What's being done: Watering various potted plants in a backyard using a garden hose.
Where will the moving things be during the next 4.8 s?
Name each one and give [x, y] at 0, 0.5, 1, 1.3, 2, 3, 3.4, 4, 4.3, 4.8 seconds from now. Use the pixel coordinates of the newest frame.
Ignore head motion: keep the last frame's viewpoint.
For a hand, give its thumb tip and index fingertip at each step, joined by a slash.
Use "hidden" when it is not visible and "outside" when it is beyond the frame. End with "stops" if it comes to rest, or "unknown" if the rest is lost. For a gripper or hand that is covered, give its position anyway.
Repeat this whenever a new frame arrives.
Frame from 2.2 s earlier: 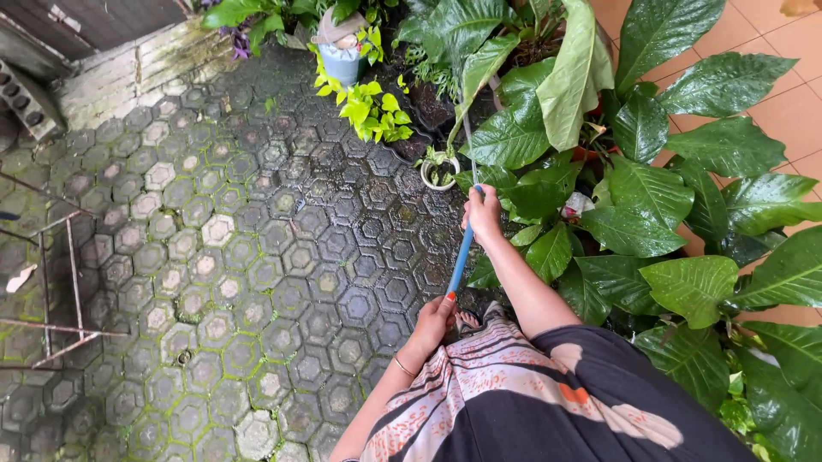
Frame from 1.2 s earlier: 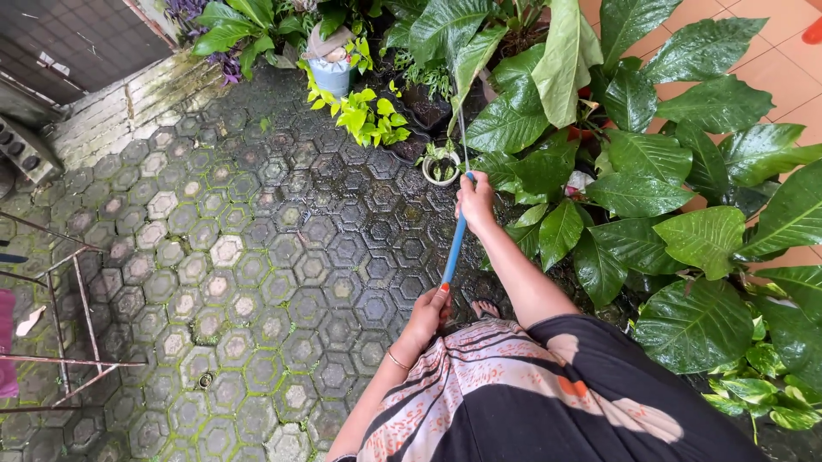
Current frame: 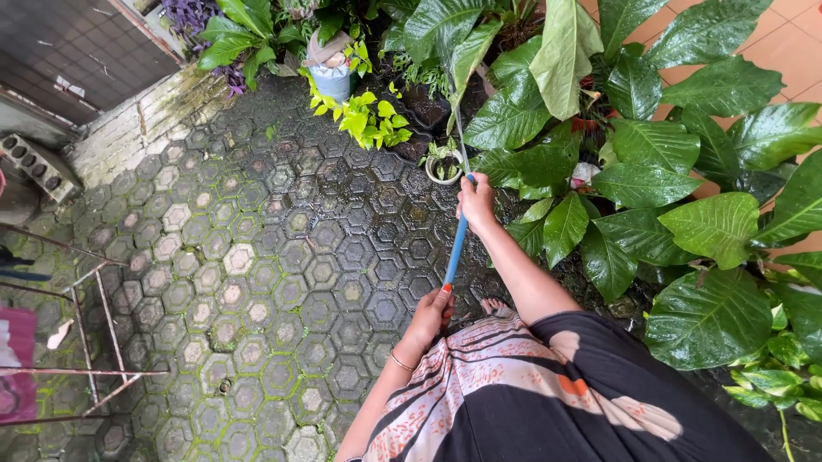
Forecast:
left hand: [446, 285]/[452, 303] [442, 285]/[448, 302] [445, 282]/[452, 300] [446, 282]/[453, 299] [449, 277]/[456, 294] [454, 270]/[460, 288] [454, 270]/[460, 288] [457, 274]/[462, 291] [455, 278]/[461, 294] [452, 279]/[458, 297]
right hand: [466, 178]/[468, 176] [465, 181]/[465, 181] [464, 179]/[466, 178] [462, 176]/[463, 176] [466, 173]/[467, 172] [465, 164]/[467, 163] [468, 163]/[470, 162] [469, 166]/[470, 165] [464, 163]/[466, 160] [459, 163]/[461, 159]

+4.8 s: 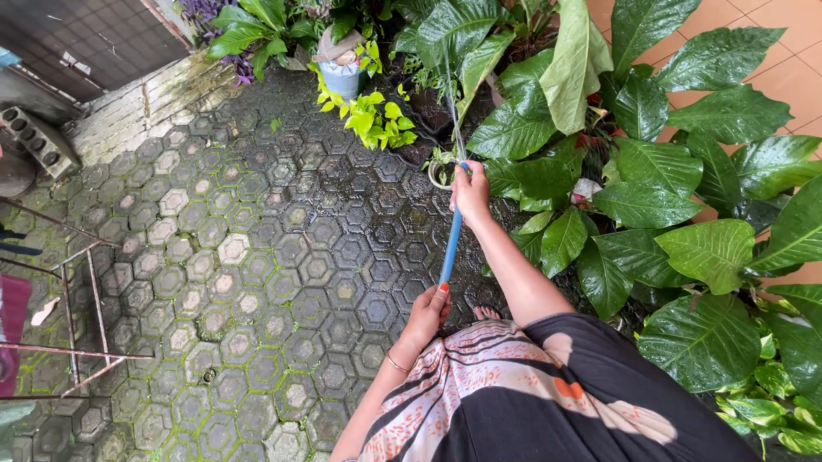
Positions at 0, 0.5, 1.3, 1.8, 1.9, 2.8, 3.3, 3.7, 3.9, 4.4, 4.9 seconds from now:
blue garden hose: [453, 241] [450, 244] [436, 247] [435, 249] [433, 248] [430, 253] [442, 253] [445, 255] [438, 268] [459, 269] [451, 265]
left hand: [444, 283]/[450, 302] [441, 287]/[446, 305] [425, 290]/[436, 307] [427, 289]/[438, 307] [425, 290]/[437, 308] [424, 293]/[435, 309] [433, 291]/[442, 308] [436, 294]/[443, 312] [430, 302]/[439, 320] [444, 300]/[451, 319] [440, 299]/[447, 317]
right hand: [460, 169]/[462, 165] [457, 176]/[457, 172] [434, 177]/[437, 173] [432, 180]/[435, 177] [427, 178]/[429, 174] [423, 185]/[425, 182] [444, 187]/[446, 186] [443, 195]/[445, 194] [436, 214]/[437, 215] [468, 209]/[470, 209] [453, 202]/[455, 201]

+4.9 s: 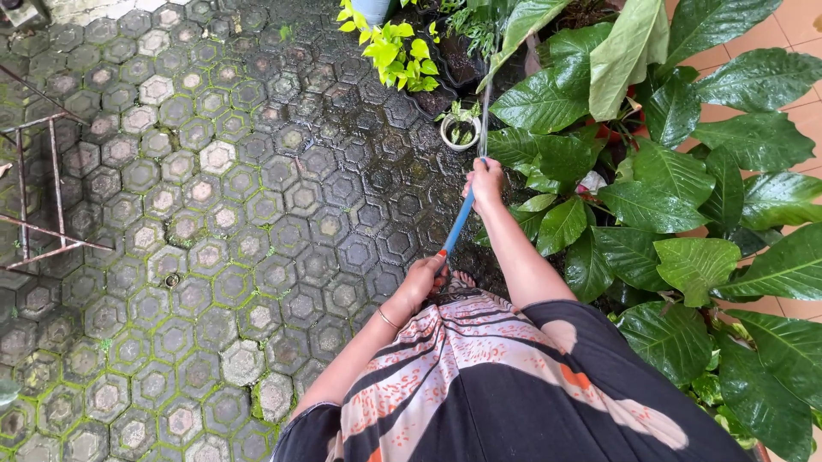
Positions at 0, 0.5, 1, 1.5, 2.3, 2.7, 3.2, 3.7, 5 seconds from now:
blue garden hose: [460, 222] [451, 212] [458, 204] [461, 206] [461, 213] [461, 215] [456, 216] [459, 215] [428, 212]
left hand: [442, 253]/[445, 272] [437, 246]/[442, 266] [446, 239]/[450, 258] [449, 240]/[453, 260] [446, 247]/[450, 265] [446, 249]/[450, 267] [442, 250]/[447, 268] [447, 248]/[451, 266] [419, 252]/[425, 270]
right hand: [478, 159]/[478, 158] [462, 144]/[462, 145] [467, 135]/[466, 135] [473, 143]/[472, 143] [472, 156]/[472, 157] [469, 158]/[468, 159] [461, 159]/[461, 160] [468, 158]/[467, 159] [425, 149]/[425, 149]

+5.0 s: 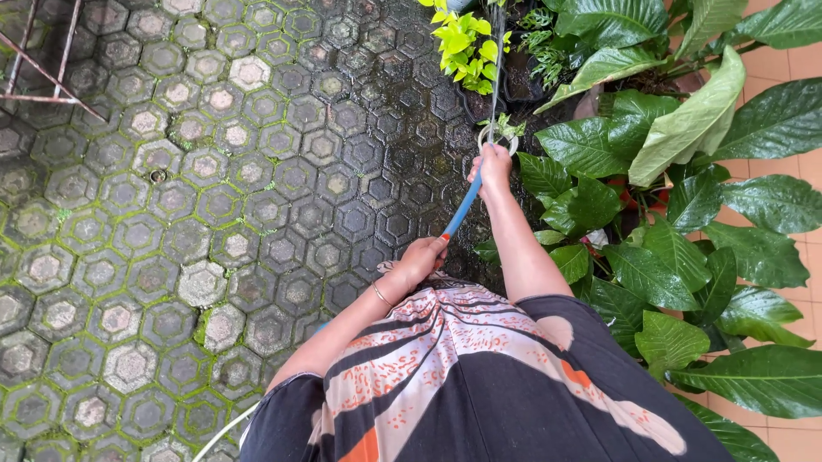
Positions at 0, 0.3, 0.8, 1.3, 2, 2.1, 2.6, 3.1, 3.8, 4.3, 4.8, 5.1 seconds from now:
blue garden hose: [466, 204] [465, 201] [455, 203] [444, 208] [429, 199] [428, 199] [414, 198] [403, 166] [403, 132] [401, 126] [382, 133] [377, 135]
left hand: [446, 238]/[444, 257] [445, 237]/[443, 255] [430, 240]/[430, 260] [417, 246]/[416, 264] [406, 240]/[405, 259] [405, 238]/[405, 257] [392, 237]/[392, 257] [383, 203]/[385, 223] [388, 159]/[388, 178] [387, 159]/[388, 179] [364, 169]/[364, 189] [357, 170]/[359, 190]
right hand: [487, 143]/[485, 143] [485, 137]/[484, 134] [482, 134]/[485, 132] [471, 142]/[473, 139] [452, 129]/[454, 128] [450, 127]/[452, 127] [434, 128]/[436, 127] [420, 94]/[422, 94] [420, 69]/[421, 71] [416, 58]/[419, 60] [398, 66]/[401, 68] [395, 68]/[397, 69]

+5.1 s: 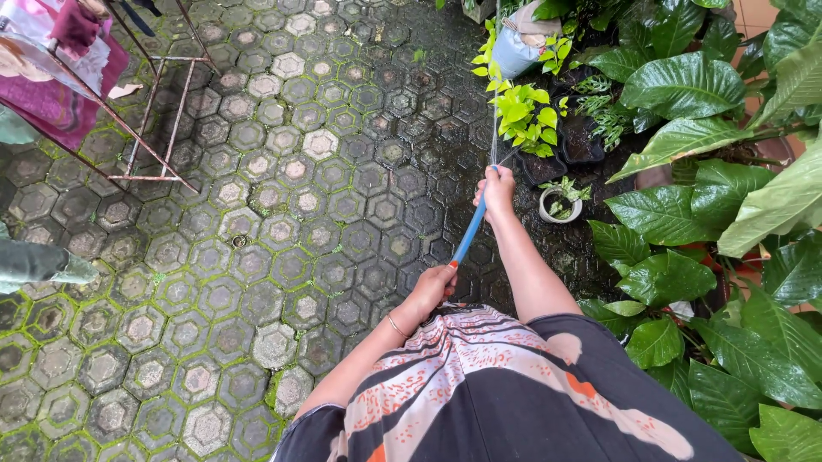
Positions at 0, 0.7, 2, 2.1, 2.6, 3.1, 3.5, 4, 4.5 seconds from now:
right hand: [489, 166]/[489, 166] [485, 165]/[486, 166] [490, 167]/[491, 167] [491, 171]/[490, 171] [496, 183]/[496, 184] [498, 189]/[497, 189] [497, 189]/[496, 190] [494, 193]/[494, 194] [487, 174]/[487, 174]

